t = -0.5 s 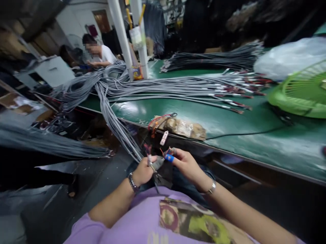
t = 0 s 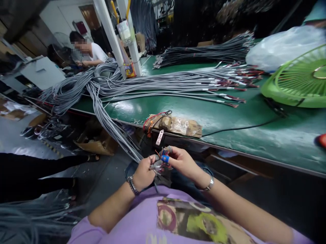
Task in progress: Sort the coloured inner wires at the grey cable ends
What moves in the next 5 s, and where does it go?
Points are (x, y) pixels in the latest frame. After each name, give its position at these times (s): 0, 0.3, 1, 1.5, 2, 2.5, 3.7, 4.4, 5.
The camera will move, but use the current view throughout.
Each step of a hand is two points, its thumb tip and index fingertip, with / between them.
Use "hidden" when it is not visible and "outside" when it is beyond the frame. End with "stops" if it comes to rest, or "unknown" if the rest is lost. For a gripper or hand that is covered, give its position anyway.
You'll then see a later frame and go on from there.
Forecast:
grey cable ends with coloured inner wires: (155, 165) (158, 160) (149, 159) (147, 162) (146, 161) (150, 161) (146, 154) (150, 149) (151, 149)
left hand: (165, 165)/(164, 168) (165, 161)/(162, 165) (159, 154)/(155, 160) (156, 156)/(154, 163) (154, 155)/(152, 162) (159, 159)/(156, 166) (155, 154)/(153, 158) (158, 150)/(157, 154) (159, 151)/(157, 154)
right hand: (161, 158)/(163, 158) (162, 154)/(163, 155) (158, 154)/(160, 156) (155, 152)/(156, 154) (156, 152)/(159, 156) (156, 153)/(160, 155) (162, 137)/(158, 142) (165, 129)/(159, 138) (165, 128)/(160, 139)

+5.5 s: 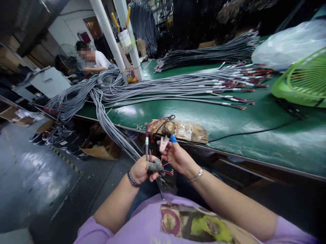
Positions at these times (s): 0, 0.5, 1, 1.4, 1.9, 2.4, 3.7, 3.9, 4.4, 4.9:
grey cable ends with coloured inner wires: (152, 164) (149, 163) (152, 159) (151, 161) (149, 166) (149, 161) (156, 171) (153, 170) (152, 168) (148, 167)
left hand: (161, 165)/(159, 169) (160, 162)/(157, 167) (162, 158)/(161, 163) (161, 159)/(159, 165) (160, 162)/(160, 170) (158, 158)/(160, 164) (167, 168)/(163, 178) (165, 166)/(162, 176) (162, 163)/(161, 174) (157, 161)/(158, 170)
right hand: (170, 135)/(164, 144) (166, 139)/(161, 145) (166, 138)/(162, 144) (169, 136)/(163, 144) (168, 141)/(162, 146) (166, 139)/(161, 143) (162, 156)/(167, 163) (166, 156)/(166, 162) (161, 161)/(164, 163) (168, 147)/(167, 154)

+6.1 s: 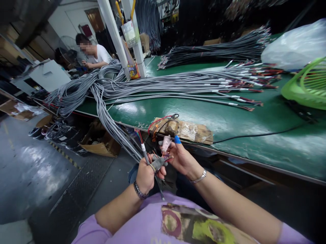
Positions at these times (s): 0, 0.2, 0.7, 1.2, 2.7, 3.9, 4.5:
right hand: (175, 135)/(164, 144) (170, 139)/(165, 144) (170, 138)/(164, 144) (170, 136)/(164, 144) (173, 135)/(164, 145) (169, 141)/(165, 149) (170, 135)/(164, 144)

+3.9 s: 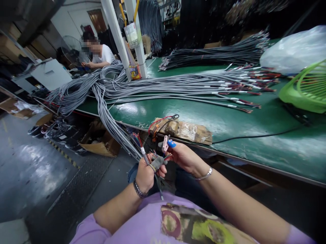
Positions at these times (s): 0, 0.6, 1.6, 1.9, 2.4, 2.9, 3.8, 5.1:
grey cable ends with coloured inner wires: (153, 161) (154, 160) (150, 160) (151, 158) (152, 160) (157, 170) (152, 164) (152, 162)
left hand: (163, 157)/(163, 165) (163, 154)/(164, 161) (159, 152)/(160, 159) (161, 152)/(162, 160) (161, 153)/(162, 161) (168, 165)/(164, 172) (162, 157)/(163, 166) (161, 155)/(162, 163)
right hand: (169, 141)/(165, 148) (171, 135)/(164, 144) (169, 139)/(165, 146) (173, 137)/(165, 145) (172, 135)/(164, 143) (165, 161)/(167, 163) (173, 140)/(168, 149) (167, 141)/(164, 145)

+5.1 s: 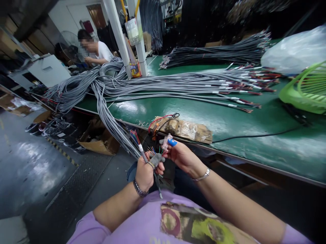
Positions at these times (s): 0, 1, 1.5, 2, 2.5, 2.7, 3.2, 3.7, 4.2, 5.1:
grey cable ends with coloured inner wires: (151, 160) (153, 158) (154, 166) (150, 164) (153, 161) (154, 158) (155, 158) (153, 162) (154, 163) (155, 159)
left hand: (161, 153)/(162, 161) (162, 151)/(162, 159) (165, 162)/(162, 168) (158, 156)/(159, 165) (163, 154)/(164, 163) (164, 153)/(165, 161) (165, 152)/(165, 160) (163, 155)/(164, 164) (162, 157)/(162, 164) (165, 152)/(164, 160)
right hand: (167, 139)/(164, 144) (170, 135)/(165, 140) (162, 159)/(165, 160) (163, 159)/(166, 162) (169, 138)/(164, 146) (171, 136)/(165, 144) (171, 136)/(166, 143) (171, 136)/(165, 142) (162, 154)/(163, 155) (171, 134)/(166, 141)

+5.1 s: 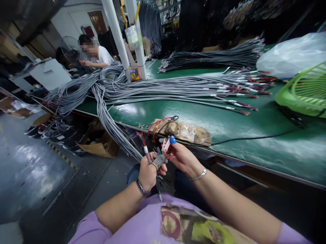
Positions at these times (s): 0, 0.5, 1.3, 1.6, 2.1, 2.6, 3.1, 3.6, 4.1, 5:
grey cable ends with coloured inner wires: (154, 161) (152, 166) (148, 164) (150, 161) (152, 160) (151, 167) (154, 168) (151, 168) (151, 162) (150, 164)
left hand: (165, 155)/(164, 163) (160, 160)/(161, 168) (157, 157)/(158, 164) (160, 154)/(161, 160) (162, 154)/(162, 161) (160, 161)/(160, 169) (165, 163)/(164, 169) (162, 162)/(162, 169) (160, 155)/(163, 162) (159, 159)/(162, 165)
right hand: (170, 136)/(165, 144) (170, 152)/(167, 159) (173, 145)/(167, 153) (168, 140)/(166, 145) (169, 135)/(164, 143) (165, 152)/(165, 159) (169, 154)/(168, 160) (163, 159)/(167, 163) (170, 138)/(165, 145) (174, 143)/(164, 152)

